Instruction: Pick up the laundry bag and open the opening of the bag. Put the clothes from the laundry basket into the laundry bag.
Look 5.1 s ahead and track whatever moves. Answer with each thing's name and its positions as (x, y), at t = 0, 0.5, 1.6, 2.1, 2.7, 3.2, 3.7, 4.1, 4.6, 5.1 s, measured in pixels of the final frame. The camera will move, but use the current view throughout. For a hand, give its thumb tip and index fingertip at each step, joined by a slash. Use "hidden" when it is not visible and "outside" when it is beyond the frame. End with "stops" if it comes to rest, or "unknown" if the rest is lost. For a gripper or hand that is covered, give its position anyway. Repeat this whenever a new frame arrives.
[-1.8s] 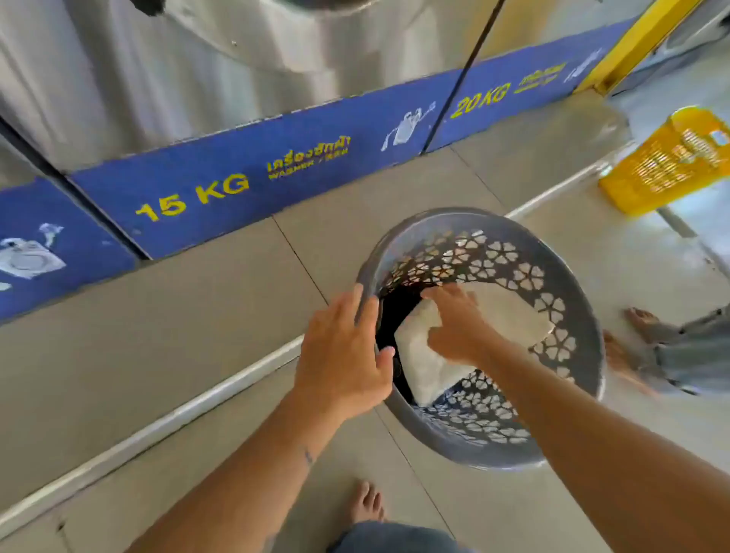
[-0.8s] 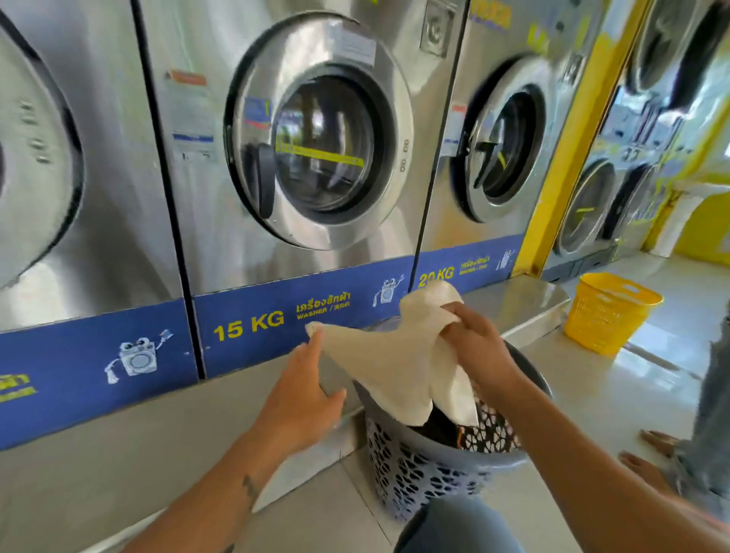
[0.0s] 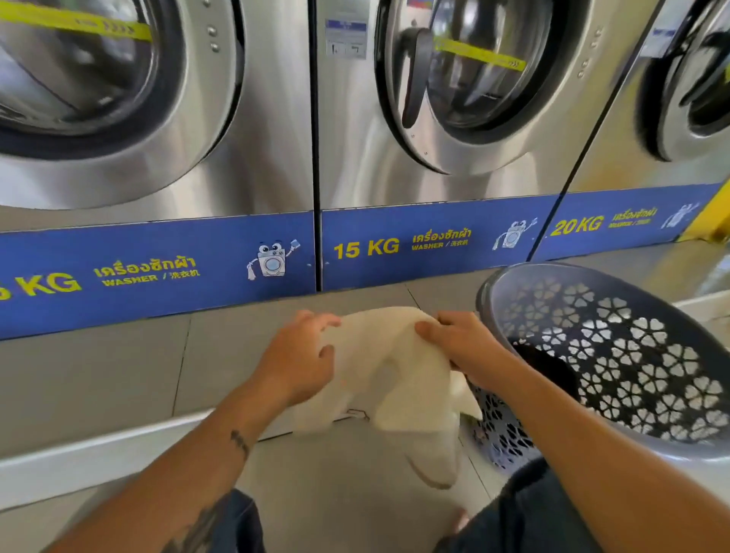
cream mesh laundry bag: (382, 376) (415, 357) (442, 382) (473, 368) (446, 340) (453, 359) (429, 367) (428, 401) (432, 404) (404, 379)
black garment: (547, 367) (547, 367) (547, 367) (539, 387) (533, 399) (557, 318) (477, 338) (462, 344) (460, 352) (456, 346)
left hand: (333, 347)/(342, 317) (397, 335)/(394, 348) (441, 320)/(453, 316) (448, 297)/(466, 291) (444, 283)/(443, 285) (451, 281)/(439, 293) (465, 278)/(466, 289) (447, 306)/(457, 299) (450, 315)/(457, 314) (434, 322)/(454, 309)
right hand: (416, 327)/(423, 343) (435, 334)/(426, 316) (483, 317)/(476, 316) (525, 362)/(525, 334) (504, 390)/(500, 360) (563, 271)/(568, 278) (484, 361)/(474, 329) (486, 360)/(457, 331) (501, 342)/(494, 313) (437, 389)/(426, 378)

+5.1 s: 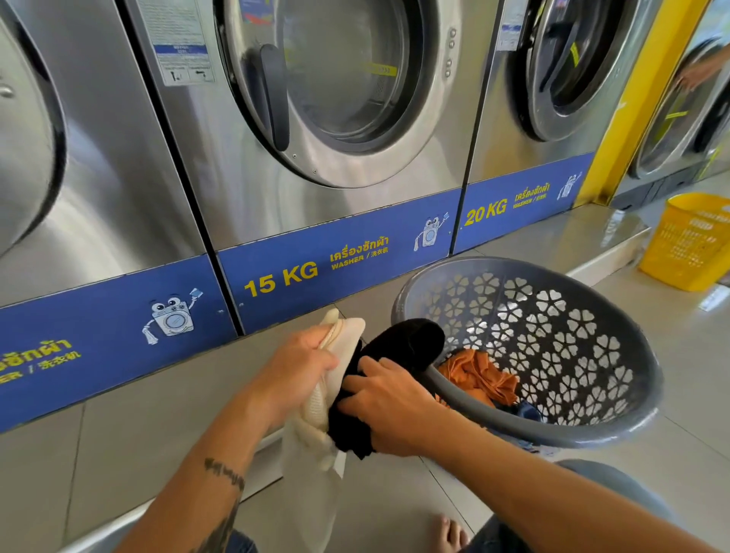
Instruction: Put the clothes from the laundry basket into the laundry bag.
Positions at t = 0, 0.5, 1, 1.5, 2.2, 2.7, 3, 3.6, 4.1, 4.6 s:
cream mesh laundry bag: (314, 439) (322, 443) (293, 461) (298, 466) (361, 437) (375, 379) (376, 368) (375, 390) (360, 414) (359, 406)
black garment: (382, 371) (359, 390) (325, 399) (331, 420) (388, 395) (390, 345) (392, 340) (395, 356) hidden hidden
orange garment: (477, 377) (477, 377) (477, 377) (477, 377) (477, 377) (460, 378) (471, 369) (448, 310) (401, 349) (381, 322)
left hand: (337, 364)/(357, 343) (324, 355)/(344, 333) (274, 337)/(296, 319) (284, 336)/(308, 320) (349, 310)/(346, 326) (363, 289)/(369, 300) (371, 287)/(379, 288) (373, 296)/(374, 272) (356, 307)/(358, 269) (362, 306)/(370, 274)
right hand: (362, 430)/(349, 422) (375, 417)/(364, 339) (355, 385)/(349, 367) (347, 468)/(335, 454) (463, 322)/(444, 311) (452, 406)/(434, 365) (453, 414)/(442, 396) (455, 307)/(453, 300) (436, 330)/(426, 292) (387, 344)/(391, 328)

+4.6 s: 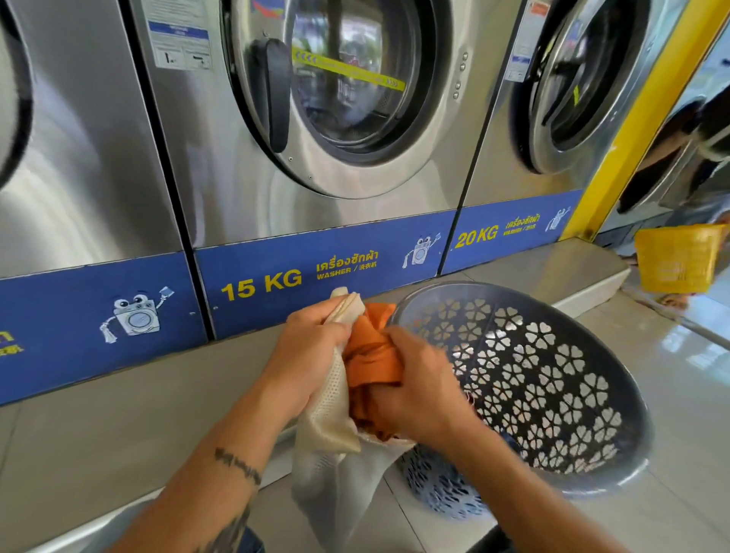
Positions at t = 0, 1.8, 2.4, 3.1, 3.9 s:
cream mesh laundry bag: (333, 445) (354, 419) (350, 426) (328, 429) (304, 429)
orange garment: (370, 359) (376, 394) (394, 417) hidden hidden
dark blue garment: hidden (475, 442) (388, 346) (387, 382) (343, 391)
left hand: (348, 331)/(360, 297) (349, 345)/(352, 316) (360, 326)/(368, 294) (341, 332)/(357, 300) (310, 336)/(334, 292)
right hand: (371, 376)/(376, 358) (421, 426)/(412, 420) (385, 366)/(389, 350) (412, 367)/(405, 347) (359, 424)/(360, 350)

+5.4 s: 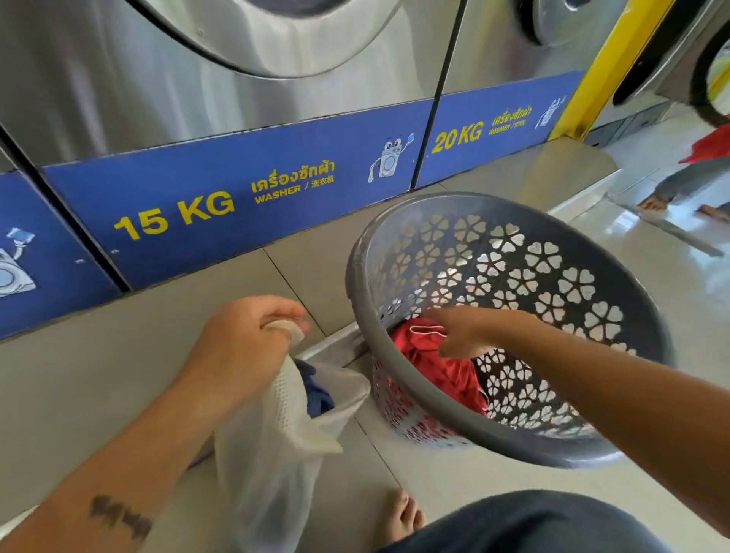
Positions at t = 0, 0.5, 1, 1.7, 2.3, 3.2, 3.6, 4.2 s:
cream mesh laundry bag: (283, 439) (294, 408) (304, 379) (287, 451) (288, 426) (258, 454) (214, 452) (227, 487)
dark blue garment: (314, 390) (312, 364) (311, 339) (357, 411) (352, 417) hidden hidden hidden
red garment with white trim: (439, 363) (441, 364) (443, 364) (395, 325) (374, 340) (373, 388) (345, 394) (348, 409)

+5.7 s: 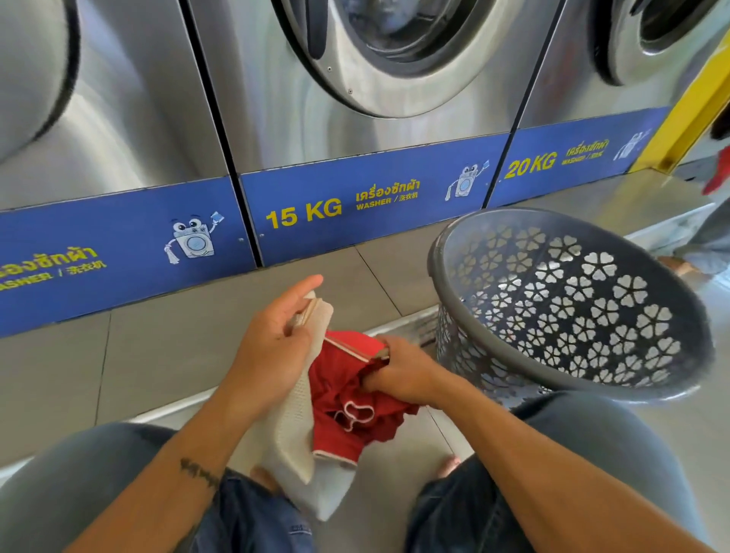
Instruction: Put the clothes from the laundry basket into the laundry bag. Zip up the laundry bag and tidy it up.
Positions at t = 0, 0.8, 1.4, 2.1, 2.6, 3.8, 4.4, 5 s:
cream mesh laundry bag: (297, 433) (309, 450) (294, 465) (322, 438) (292, 454) (302, 478) (305, 474) (308, 481)
red garment with white trim: (351, 397) (340, 421) (303, 417) (333, 382) (315, 412) (337, 441) (342, 439) (344, 441)
left hand: (315, 318)/(324, 272) (310, 370)/(324, 327) (262, 362)/(268, 344) (294, 358)/(309, 322) (273, 368)/(283, 357) (316, 390)/(310, 382) (296, 368)/(303, 373) (312, 382)/(315, 380)
right hand: (365, 388)/(362, 367) (327, 425)/(325, 404) (310, 407)/(319, 392) (359, 385)/(361, 376) (345, 413)/(318, 425) (327, 385)/(321, 388) (344, 375)/(331, 377) (335, 381)/(327, 385)

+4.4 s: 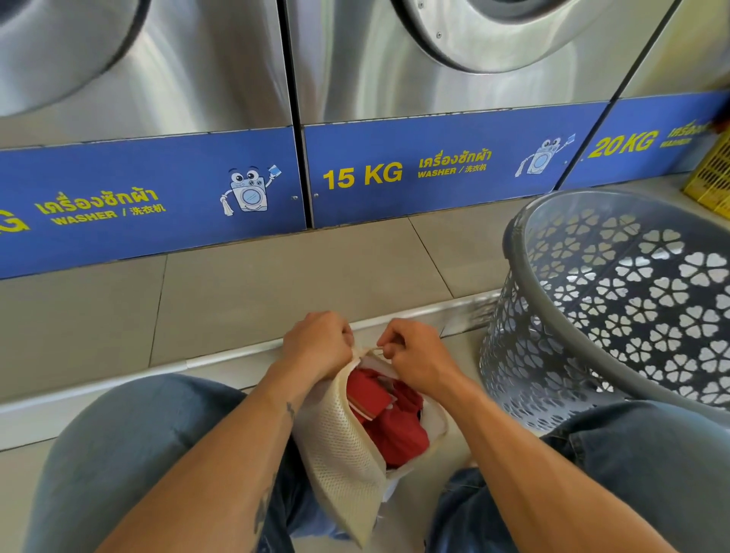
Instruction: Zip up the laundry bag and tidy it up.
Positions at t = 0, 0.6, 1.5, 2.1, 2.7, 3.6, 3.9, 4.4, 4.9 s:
cream mesh laundry bag: (348, 445) (351, 453) (348, 410) (341, 430) (348, 421) (350, 421) (349, 418) (344, 414) (351, 399)
left hand: (348, 338)/(353, 344) (362, 355)/(364, 352) (332, 352)/(340, 357) (373, 391)/(360, 366) (351, 400)/(363, 354) (353, 378)/(366, 363) (352, 379)/(365, 364) (336, 370)/(356, 355) (323, 350)/(343, 342)
right hand: (395, 352)/(382, 352) (387, 357)/(377, 359) (400, 398)/(401, 394) (377, 430)/(370, 432) (372, 411)/(369, 412) (366, 423)/(362, 424) (367, 422)/(366, 417) (366, 426)/(348, 408) (371, 435)/(358, 425)

